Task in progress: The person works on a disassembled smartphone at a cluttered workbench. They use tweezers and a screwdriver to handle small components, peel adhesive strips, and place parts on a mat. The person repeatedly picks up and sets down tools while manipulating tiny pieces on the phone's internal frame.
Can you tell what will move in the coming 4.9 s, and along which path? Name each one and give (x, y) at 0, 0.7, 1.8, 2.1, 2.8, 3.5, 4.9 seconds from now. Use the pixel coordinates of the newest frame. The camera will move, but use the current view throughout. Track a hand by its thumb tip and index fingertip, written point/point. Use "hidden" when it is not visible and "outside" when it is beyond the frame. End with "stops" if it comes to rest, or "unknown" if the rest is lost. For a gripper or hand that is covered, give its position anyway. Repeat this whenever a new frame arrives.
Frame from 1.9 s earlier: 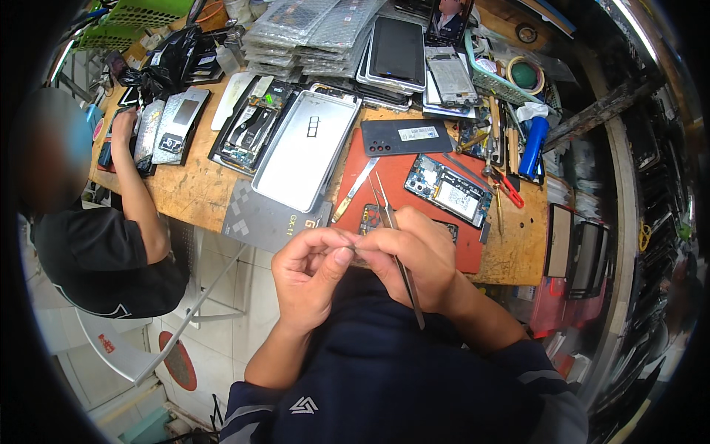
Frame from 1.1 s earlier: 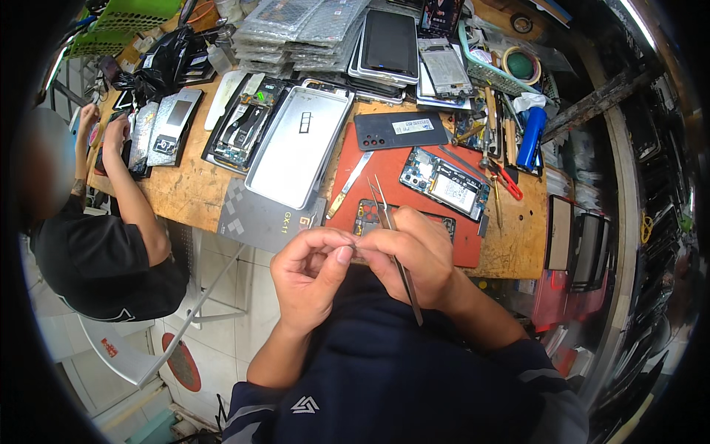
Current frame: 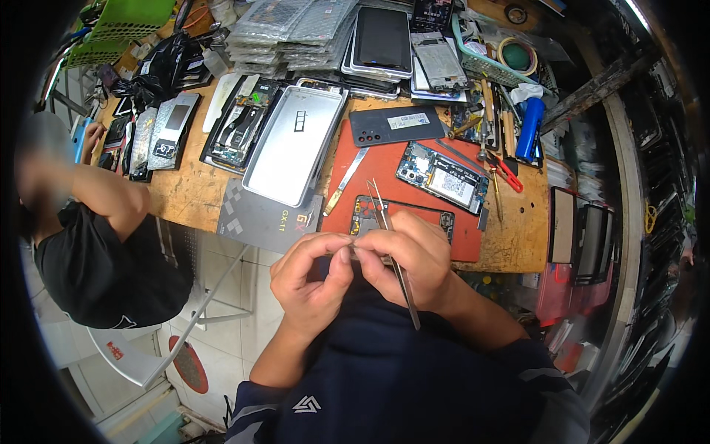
metal tweezers: (396, 258) (395, 257) (432, 251) (506, 229) (508, 211) stops
waste basket with blue liner: hidden hidden hidden hidden (252, 257) (245, 272) (240, 243)
flat white box: hidden hidden hidden hidden hidden (253, 249) (264, 222)
tiny dark phone button: (353, 251) (355, 255) (411, 226) hidden hidden hidden hidden
left hand: (345, 250)/(343, 238) (345, 255)/(345, 246) (369, 310)/(363, 312) (254, 231)/(259, 226) (238, 257)/(240, 256) (233, 323)/(229, 309) (220, 277)/(220, 269)
right hand: (362, 251)/(367, 240) (365, 255)/(367, 249) (426, 237)/(426, 230) (501, 217)/(502, 199) (491, 237)/(493, 244) (265, 276)/(257, 256) (301, 218)/(294, 218)

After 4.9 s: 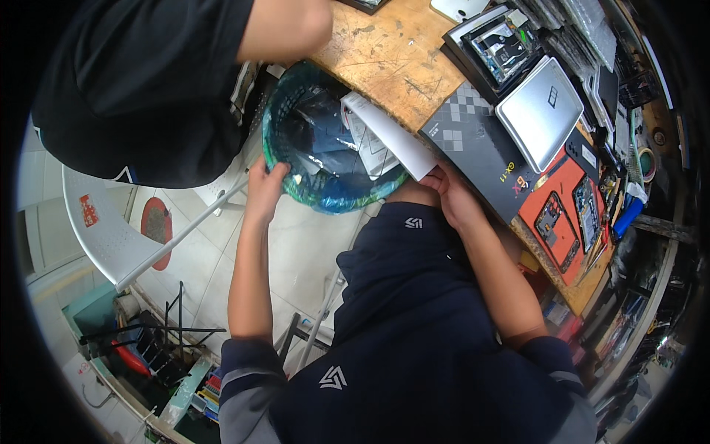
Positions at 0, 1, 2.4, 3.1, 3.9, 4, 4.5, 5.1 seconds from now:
waste basket with blue liner: (336, 139) (373, 119) hidden hidden hidden hidden hidden hidden
flat white box: (388, 135) (389, 169) hidden hidden hidden hidden hidden hidden
left hand: (286, 166)/(288, 155) (337, 153)/(347, 143) (339, 136)/(336, 134) (380, 158)/(376, 155) (482, 260)/(497, 245) (483, 259)/(496, 239) (484, 264)/(489, 213) (487, 257)/(473, 200)
right hand: (439, 157)/(426, 151) (423, 190)/(427, 173) (408, 187)/(403, 188) (433, 247)/(434, 242) (501, 264)/(497, 261) (501, 262)/(500, 257) (497, 264)/(507, 261) (496, 269)/(505, 265)

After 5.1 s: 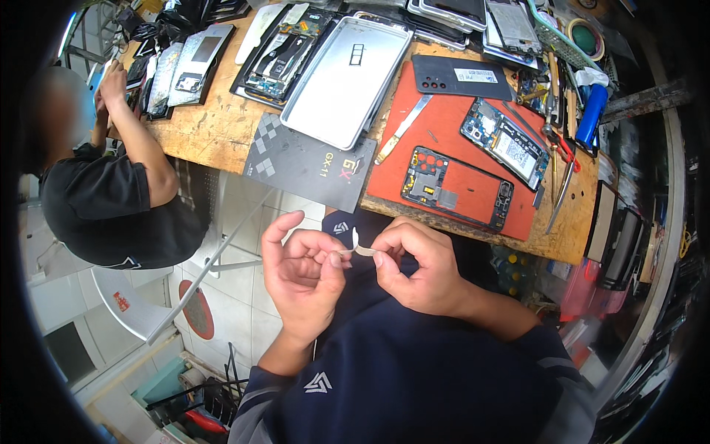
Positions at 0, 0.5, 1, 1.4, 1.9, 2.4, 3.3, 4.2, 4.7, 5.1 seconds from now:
red-handled snips: (562, 149) (562, 149) (562, 149) (562, 149) (562, 149) (574, 160) (469, 196) (438, 219) (433, 220) (431, 221)
white paper strip: (362, 246) (365, 235) (375, 238) (373, 246) (393, 228) (407, 220) (425, 196) (430, 201) stops
left hand: (337, 252)/(292, 209) (230, 163)/(232, 156) (319, 219)/(325, 224) (360, 240)/(357, 240) (390, 194)/(387, 194) (404, 209)/(401, 198) (418, 212)/(402, 172) (419, 216)/(405, 174) (413, 217)/(398, 174) (415, 217)/(398, 175)
right hand: (375, 258)/(376, 252) (379, 250)/(380, 246) (392, 256)/(395, 246) (389, 265)/(389, 252) (557, 189)/(561, 181) (577, 169)/(582, 155) (460, 204)/(445, 190) (444, 220)/(420, 239) (434, 231)/(418, 228) (431, 231)/(416, 229)

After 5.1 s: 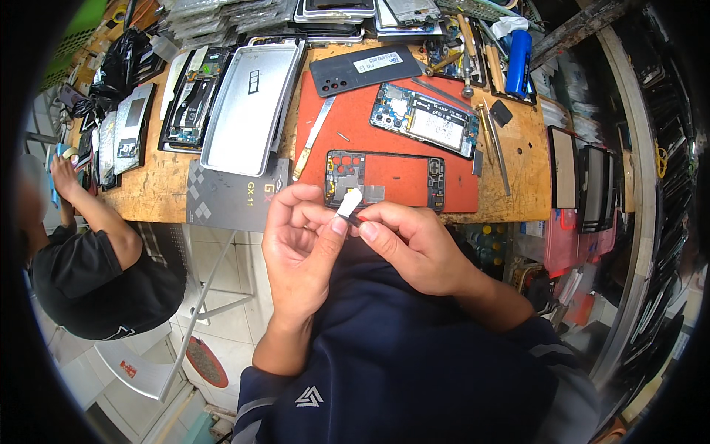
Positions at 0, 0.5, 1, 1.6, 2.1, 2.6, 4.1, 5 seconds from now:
red-handled snips: (361, 221) (359, 217) (361, 215) (358, 214) (358, 214) (390, 215) (356, 225) (359, 223)
white paper strip: (348, 204) (339, 213) (341, 209) (343, 207) (343, 207) (354, 229) (335, 209) (333, 209)
left hand: (340, 222)/(315, 186) (337, 219)/(321, 196) (334, 216)/(320, 191) (336, 216)/(316, 189) (336, 214)/(327, 197) (349, 219)/(345, 192) (325, 207)/(309, 180) (331, 215)/(304, 176)
right hand: (363, 230)/(352, 231) (363, 226)/(353, 226) (358, 226)/(356, 222) (360, 223)/(353, 216) (362, 222)/(358, 222) (362, 228)/(362, 229) (365, 221)/(348, 235) (364, 224)/(349, 232)

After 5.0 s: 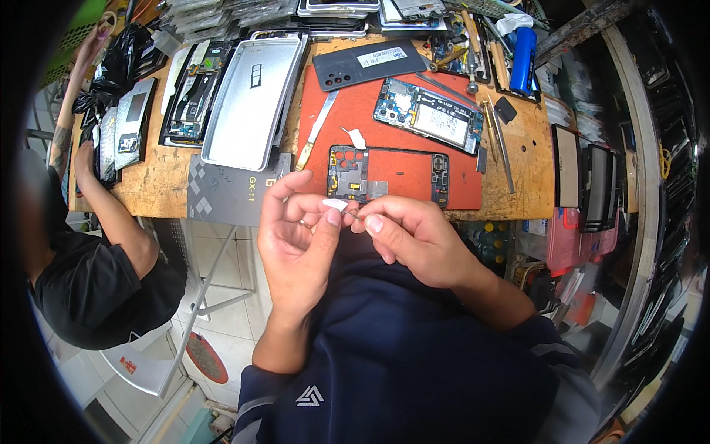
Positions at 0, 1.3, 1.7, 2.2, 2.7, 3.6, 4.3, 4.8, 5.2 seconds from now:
metal tweezers: (504, 150) (504, 150) (504, 150) (504, 150) (504, 150) (504, 150) (530, 184) (520, 235) (456, 219)
red-handled snips: (362, 219) (456, 178) (483, 178) (455, 181) (445, 189) (524, 133) (525, 144) stops
white paper strip: (335, 204) (423, 174) (456, 169) (428, 172) (414, 178) hidden hidden hidden hidden
left hand: (333, 211)/(307, 171) (372, 208)/(352, 157) (389, 185)/(409, 152) (342, 137)/(336, 129) (354, 148)/(347, 146) (204, 164)/(205, 164) (377, 241)/(379, 233) (352, 176)/(354, 170) (214, 213)/(212, 205)
right hand: (367, 220)/(352, 228) (428, 173)/(423, 176) (460, 172)/(454, 171) (435, 176)/(432, 175) (417, 182)/(418, 181) (517, 138)/(528, 129) (533, 190)/(542, 185) (486, 218)/(496, 211) (425, 211)/(436, 197)

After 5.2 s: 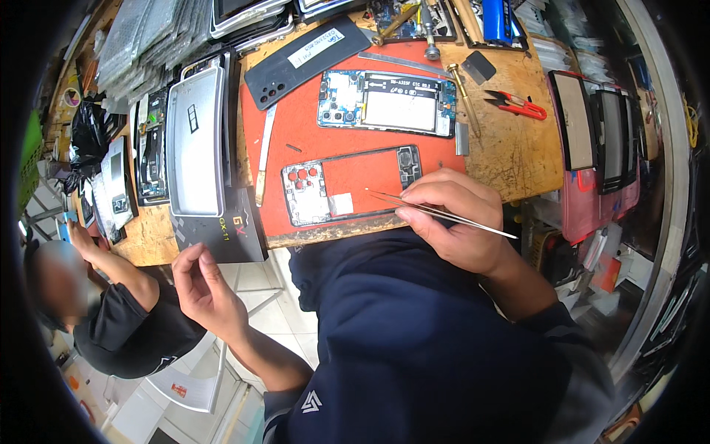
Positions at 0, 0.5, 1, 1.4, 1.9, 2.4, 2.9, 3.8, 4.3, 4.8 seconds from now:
metal tweezers: (442, 213) (440, 214) (337, 269) (306, 253) (307, 225) (311, 226) (310, 225) (313, 239) (309, 231) (309, 251)
left hand: (203, 253)/(200, 247) (198, 255)/(197, 253) (232, 243)/(222, 240) (250, 235)/(234, 229) (250, 232)/(236, 224) (250, 233)/(230, 222) stops
right hand: (401, 213)/(408, 198) (401, 209)/(407, 199) (319, 254)/(306, 248) (298, 250)/(283, 243) (279, 223)/(269, 214) (279, 222)/(273, 215) (280, 223)/(273, 215) (285, 231)/(278, 223) (280, 227)/(275, 219) (297, 242)/(277, 236)

